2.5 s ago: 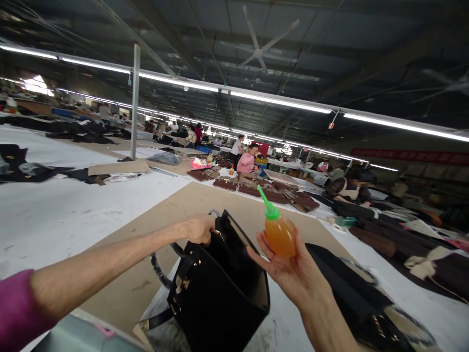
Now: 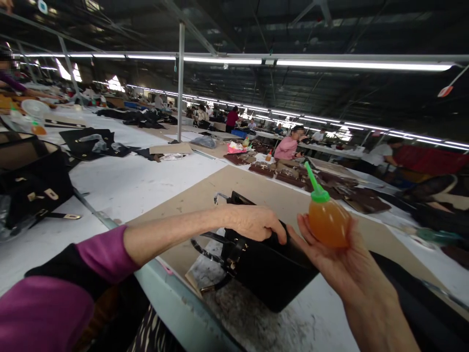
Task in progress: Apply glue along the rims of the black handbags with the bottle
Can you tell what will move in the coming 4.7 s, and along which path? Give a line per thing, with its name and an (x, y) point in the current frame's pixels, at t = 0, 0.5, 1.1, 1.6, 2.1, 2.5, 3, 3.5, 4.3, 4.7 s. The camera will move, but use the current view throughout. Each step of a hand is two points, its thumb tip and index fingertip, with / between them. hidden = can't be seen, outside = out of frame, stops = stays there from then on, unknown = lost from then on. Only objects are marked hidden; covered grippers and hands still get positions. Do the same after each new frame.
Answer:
amber glue bottle with green nozzle: (328, 221) (329, 221) (323, 221) (322, 221) (323, 225) (326, 225) (329, 223) (371, 255) (366, 291) (343, 273)
black handbag with tan interior: (267, 259) (268, 260) (268, 260) (265, 260) (265, 258) (266, 257) (267, 257) (271, 253) (193, 291) (194, 292)
right hand: (344, 217)/(323, 210) (343, 216)/(324, 209) (337, 214)/(320, 208) (340, 214)/(321, 210) (345, 213)/(323, 212) (345, 212)/(325, 209) (346, 213)/(328, 211) (394, 251)/(371, 238) (381, 286)/(354, 261) (351, 281)/(354, 256)

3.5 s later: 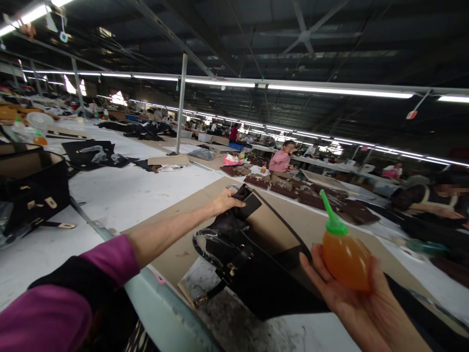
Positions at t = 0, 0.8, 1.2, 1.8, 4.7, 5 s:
amber glue bottle with green nozzle: (345, 257) (342, 290) (321, 274) (316, 278) (295, 298) (286, 278)
black handbag with tan interior: (260, 259) (184, 294) (186, 297) (191, 300) (209, 226) (217, 227)
left hand: (245, 206)/(244, 205) (232, 227)/(232, 222) (226, 243)/(227, 238) (231, 248)/(233, 243) (231, 198)/(232, 196) (232, 206)/(232, 206)
right hand: (363, 252)/(345, 241) (350, 282)/(333, 265) (325, 279)/(331, 258) (315, 287)/(330, 263) (302, 294)/(294, 281) (289, 275)/(287, 266)

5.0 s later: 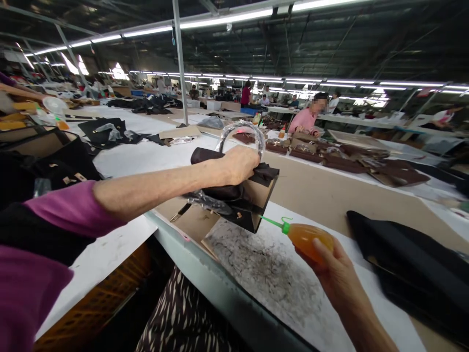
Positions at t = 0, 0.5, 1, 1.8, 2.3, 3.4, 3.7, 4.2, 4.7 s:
amber glue bottle with green nozzle: (309, 241) (302, 224) (295, 230) (290, 244) (292, 248) (290, 265) (289, 272) (294, 276) (292, 287)
black handbag with tan interior: (233, 194) (231, 205) (228, 214) (221, 231) stops
left hand: (248, 172)/(247, 172) (246, 182)/(249, 183) (241, 194)/(245, 194) (231, 218)/(240, 207) (232, 218)/(240, 209) (230, 220)/(238, 212) (227, 222)/(239, 215) (229, 220)/(239, 214) (231, 219)/(239, 214)
right hand: (314, 239)/(311, 230) (299, 228)/(313, 217) (292, 231)/(302, 222) (290, 240)/(295, 234) (293, 243)/(296, 239) (293, 262)/(290, 252) (294, 269)/(290, 259) (298, 271)/(294, 261) (297, 282)/(295, 272)

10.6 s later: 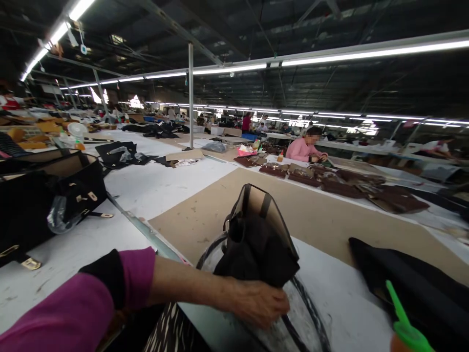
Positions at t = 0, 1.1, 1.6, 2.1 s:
amber glue bottle with green nozzle: hidden (429, 319) (341, 199) (331, 212)

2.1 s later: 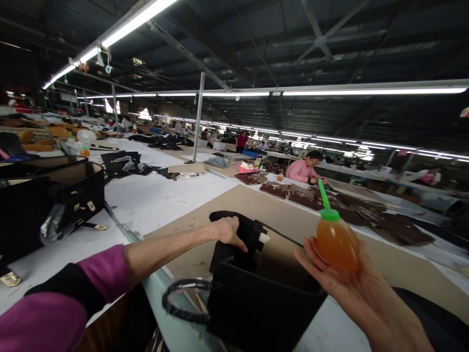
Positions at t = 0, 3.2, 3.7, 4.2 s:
amber glue bottle with green nozzle: (336, 242) (424, 307) (439, 335) hidden
black handbag with tan interior: (260, 293) (241, 300) (245, 311) (248, 319)
left hand: (249, 253)/(237, 228) (270, 244)/(273, 244) (278, 254)/(281, 253) (283, 258)/(285, 258)
right hand: (346, 241)/(323, 234) (422, 326)/(445, 278) outside/(462, 310) unknown

